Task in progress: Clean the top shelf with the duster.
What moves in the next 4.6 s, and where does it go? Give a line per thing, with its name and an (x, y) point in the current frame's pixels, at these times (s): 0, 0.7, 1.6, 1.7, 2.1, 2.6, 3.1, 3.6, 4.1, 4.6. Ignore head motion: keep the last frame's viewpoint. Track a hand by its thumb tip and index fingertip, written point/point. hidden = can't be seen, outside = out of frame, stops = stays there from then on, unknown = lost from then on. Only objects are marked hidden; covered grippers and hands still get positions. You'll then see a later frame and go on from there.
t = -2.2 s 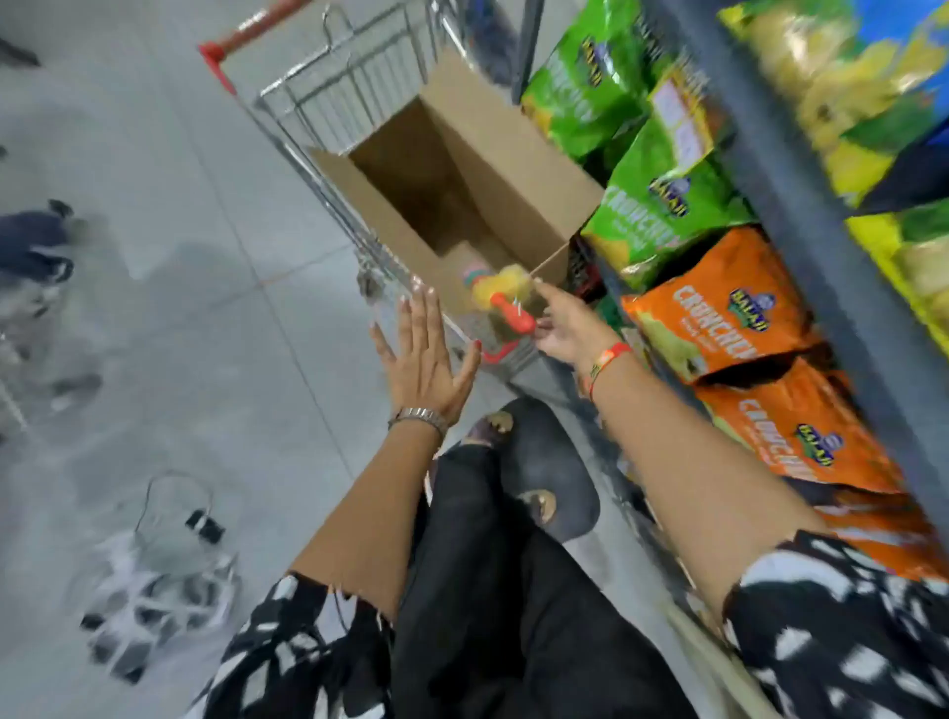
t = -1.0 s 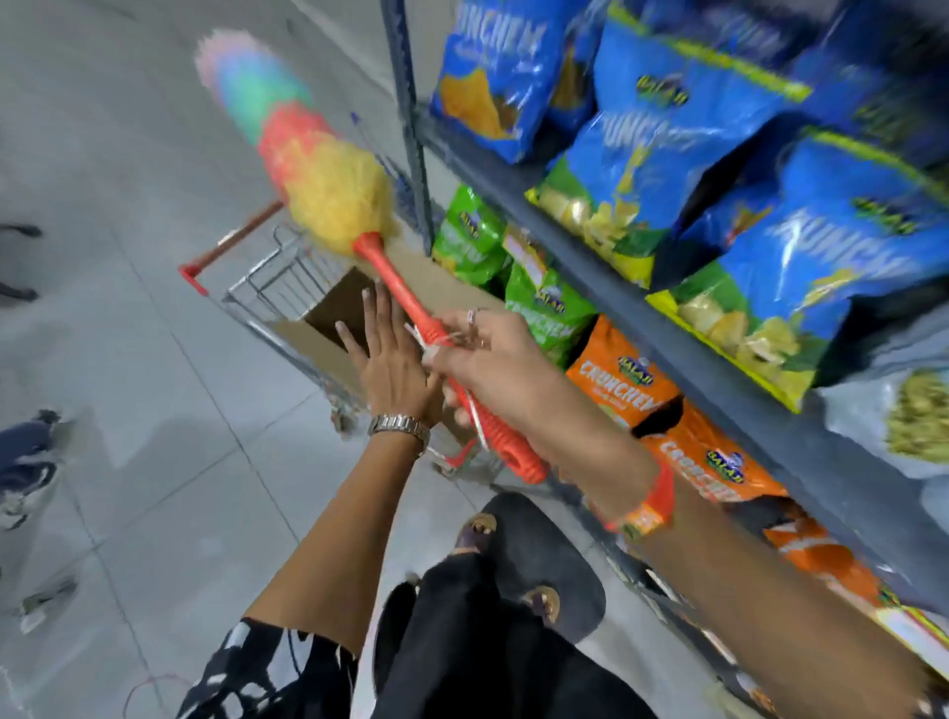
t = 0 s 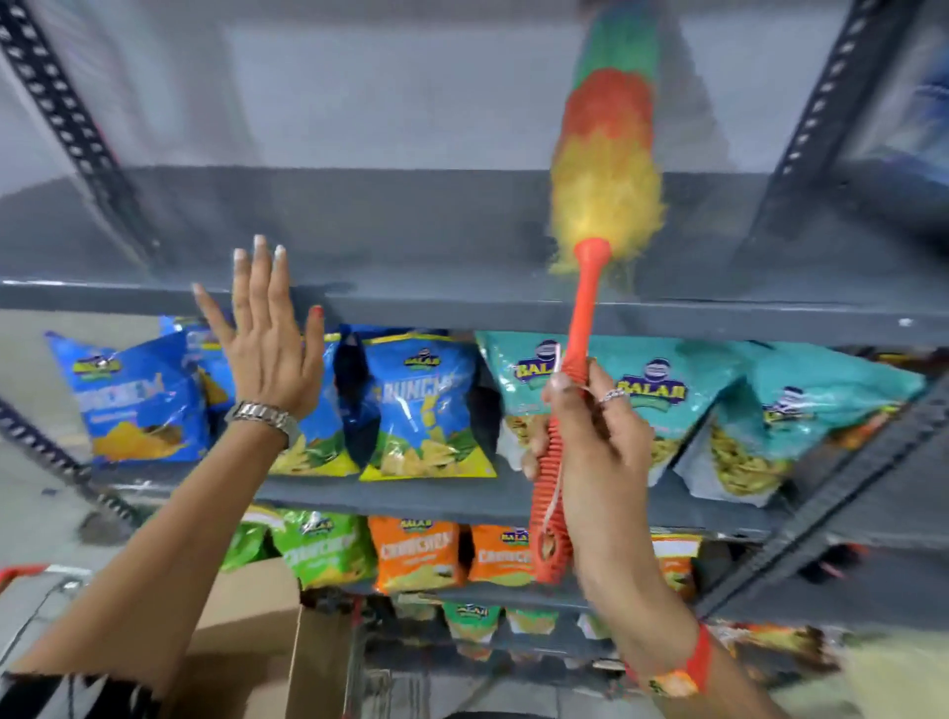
rainbow duster with red handle: (602, 215) (665, 256) (254, 240) (236, 224) (206, 144) (285, 224) (347, 173) (261, 149) (233, 177) (272, 144)
left hand: (313, 302)/(271, 244) (313, 273)/(275, 225) (199, 299)/(142, 255) (193, 298)/(131, 254) (214, 284)/(150, 233) (317, 257)/(272, 202) (315, 262)/(278, 212) (280, 260)/(222, 209) (265, 258)/(215, 216) (265, 262)/(212, 213)
right hand: (551, 373)/(543, 373) (589, 347)/(593, 355) (265, 338)/(272, 330) (264, 313)/(269, 303) (376, 223)/(391, 221) (439, 226)/(436, 223) (468, 183)/(479, 178) (399, 170)/(414, 182) (356, 185)/(378, 187) (402, 168)/(423, 183)

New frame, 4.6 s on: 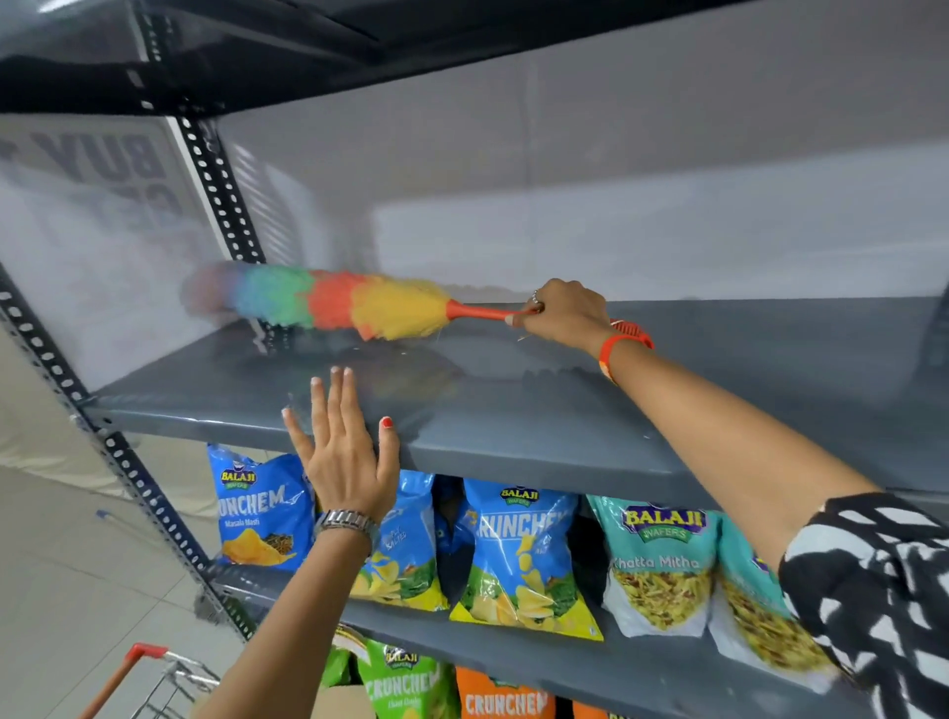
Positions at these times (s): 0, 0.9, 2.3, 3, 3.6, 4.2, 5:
rainbow duster with red handle: (397, 307) (568, 326) (423, 305) (391, 310) (483, 339) (746, 379) (557, 327)
left hand: (381, 414)/(344, 369) (548, 433)/(535, 391) (458, 422)/(440, 372) (378, 414)/(353, 370) (490, 443)/(451, 380) (727, 478)/(697, 400) (637, 479)/(614, 404)
right hand: (508, 318)/(526, 328) (680, 330)/(723, 330) (507, 307)/(543, 308) (469, 312)/(501, 302) (611, 333)/(670, 352) outside (704, 328)/(791, 358)

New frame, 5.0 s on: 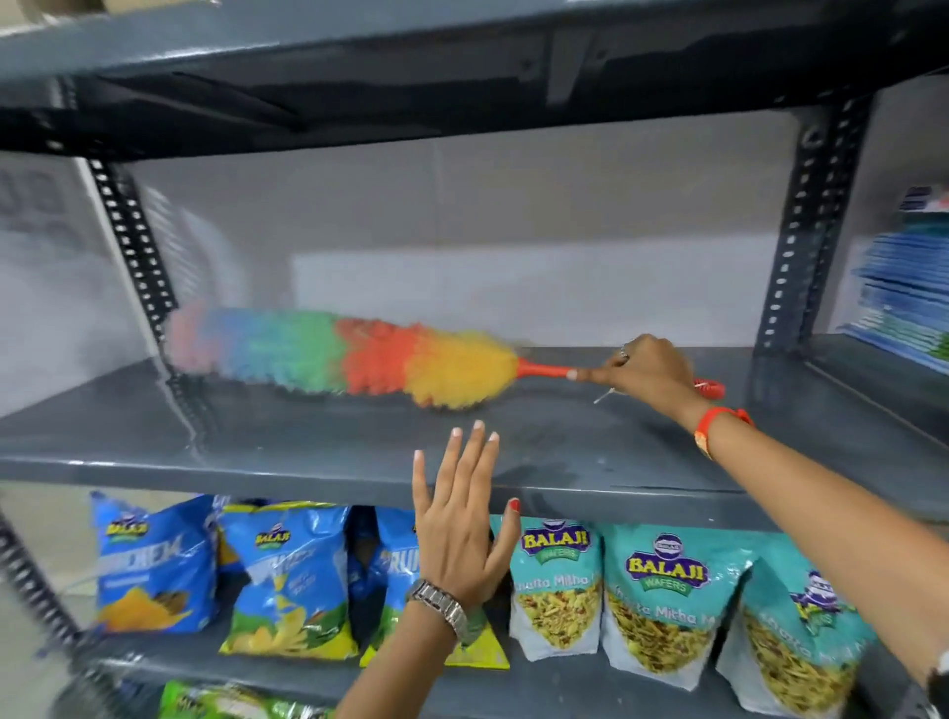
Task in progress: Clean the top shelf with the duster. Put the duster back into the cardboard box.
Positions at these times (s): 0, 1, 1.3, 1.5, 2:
rainbow duster with red handle: (452, 368) (202, 431) (45, 627) outside outside
left hand: (511, 494)/(493, 432) (306, 572)/(281, 504) (169, 715)/(139, 640) outside outside
right hand: (567, 369)/(630, 392) (338, 424)/(397, 441) (192, 549)/(237, 518) (157, 671)/(174, 642) outside

